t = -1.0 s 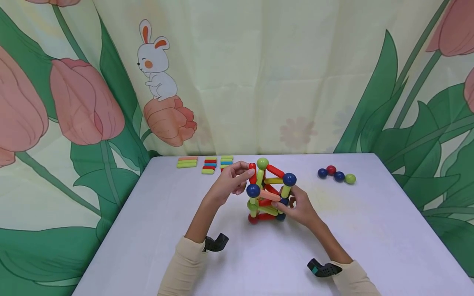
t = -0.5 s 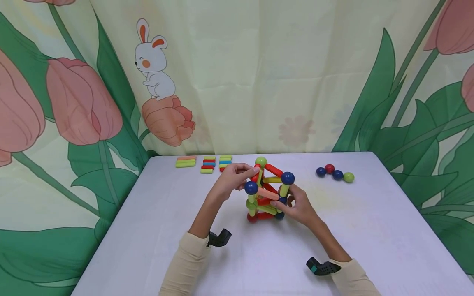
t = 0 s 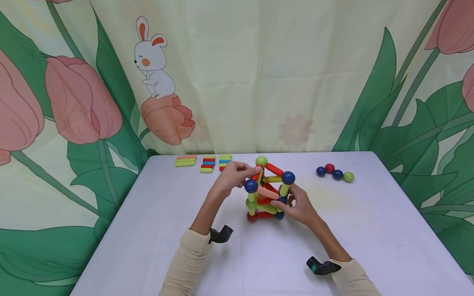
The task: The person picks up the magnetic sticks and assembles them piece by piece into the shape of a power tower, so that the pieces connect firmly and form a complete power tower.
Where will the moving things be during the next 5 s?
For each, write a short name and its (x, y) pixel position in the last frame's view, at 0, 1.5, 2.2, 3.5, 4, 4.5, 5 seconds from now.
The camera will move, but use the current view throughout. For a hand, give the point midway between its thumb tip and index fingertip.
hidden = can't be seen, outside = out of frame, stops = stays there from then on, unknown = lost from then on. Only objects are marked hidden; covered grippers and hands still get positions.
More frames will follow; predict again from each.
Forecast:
short green magnetic stick: (207, 170) (208, 175) (251, 164) (266, 184) stops
left hand: (261, 173) (211, 178) (253, 167) (268, 184) (256, 179) (223, 174) (209, 170)
right hand: (279, 196) (292, 180) (292, 180) (284, 184) (280, 195) stops

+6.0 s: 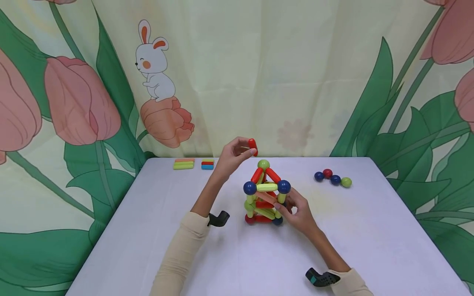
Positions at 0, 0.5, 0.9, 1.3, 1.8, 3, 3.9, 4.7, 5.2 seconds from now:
short red magnetic stick: (253, 147) (268, 152) stops
short red magnetic stick: (225, 172) (225, 172) (225, 172) (225, 172) (225, 174) (254, 173) (254, 166) stops
left hand: (256, 148) (267, 153) (249, 152) (232, 165) (228, 178) (255, 177) (233, 161) (226, 174) (227, 165)

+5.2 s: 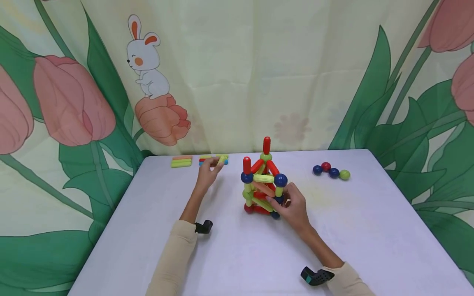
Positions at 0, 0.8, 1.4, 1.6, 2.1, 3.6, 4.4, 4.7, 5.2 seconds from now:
short green magnetic stick: (223, 160) (265, 174) (267, 175) (273, 156) stops
green magnetic ball: (344, 174) (344, 174) (344, 174) (344, 174) (344, 175) (269, 137) (243, 140) stops
dark blue magnetic ball: (334, 173) (334, 173) (334, 173) (334, 173) (334, 173) (334, 173) (334, 173) (333, 172) (332, 163)
left hand: (225, 162) (273, 175) (274, 177) (261, 169) (250, 165) (261, 181) (260, 183) stops
right hand: (275, 197) (266, 200) (298, 185) (324, 170) (351, 172) (275, 137) (338, 163) (335, 171) (337, 159)

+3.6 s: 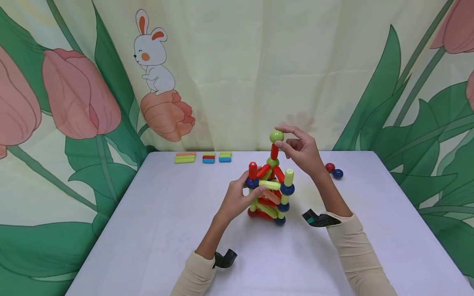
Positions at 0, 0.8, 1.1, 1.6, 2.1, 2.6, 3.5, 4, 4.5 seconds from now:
green magnetic ball: (276, 136) (250, 153) stops
dark blue magnetic ball: (338, 173) (338, 173) (338, 173) (338, 164) (304, 141) (290, 146) (279, 139) stops
dark blue magnetic ball: (321, 171) (321, 171) (321, 171) (321, 171) (321, 171) (321, 171) (321, 171) (316, 174) (306, 168)
left hand: (265, 180) (264, 182) (264, 184) (264, 185) (271, 186) (248, 167) (256, 178) (255, 179) (260, 183)
right hand: (280, 136) (343, 164) (340, 172) (343, 161) (307, 141) (293, 146) (326, 163) (319, 172) (309, 166)

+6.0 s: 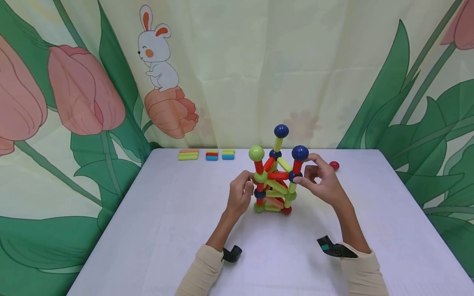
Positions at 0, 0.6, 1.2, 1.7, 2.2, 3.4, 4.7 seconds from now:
long green magnetic stick: (188, 158) (188, 158) (188, 158) (187, 164) (221, 141) (266, 153) (266, 154)
left hand: (258, 179) (204, 164) (192, 161) (187, 164) (223, 141) (272, 155) (192, 167)
right hand: (301, 170) (293, 175) (290, 174) (302, 179) (304, 151) (286, 134) (289, 175)

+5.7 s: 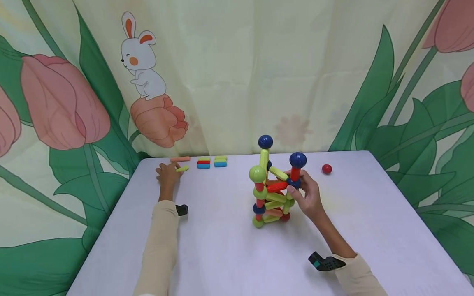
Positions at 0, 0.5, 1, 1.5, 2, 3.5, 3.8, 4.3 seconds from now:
magnetic stick and ball tower: (274, 190) (269, 191) (266, 192) (266, 191) (266, 192) (262, 192) (263, 190) (267, 188)
long green magnetic stick: (181, 169) (203, 147) (254, 143) (264, 149) (266, 156) (265, 160) stops
left hand: (182, 171) (206, 147) (255, 149) (266, 149) (268, 157) (192, 158) (179, 160) (183, 162)
right hand: (292, 180) (288, 177) (285, 173) (290, 165) (289, 165) (264, 203) (266, 200) (282, 196)

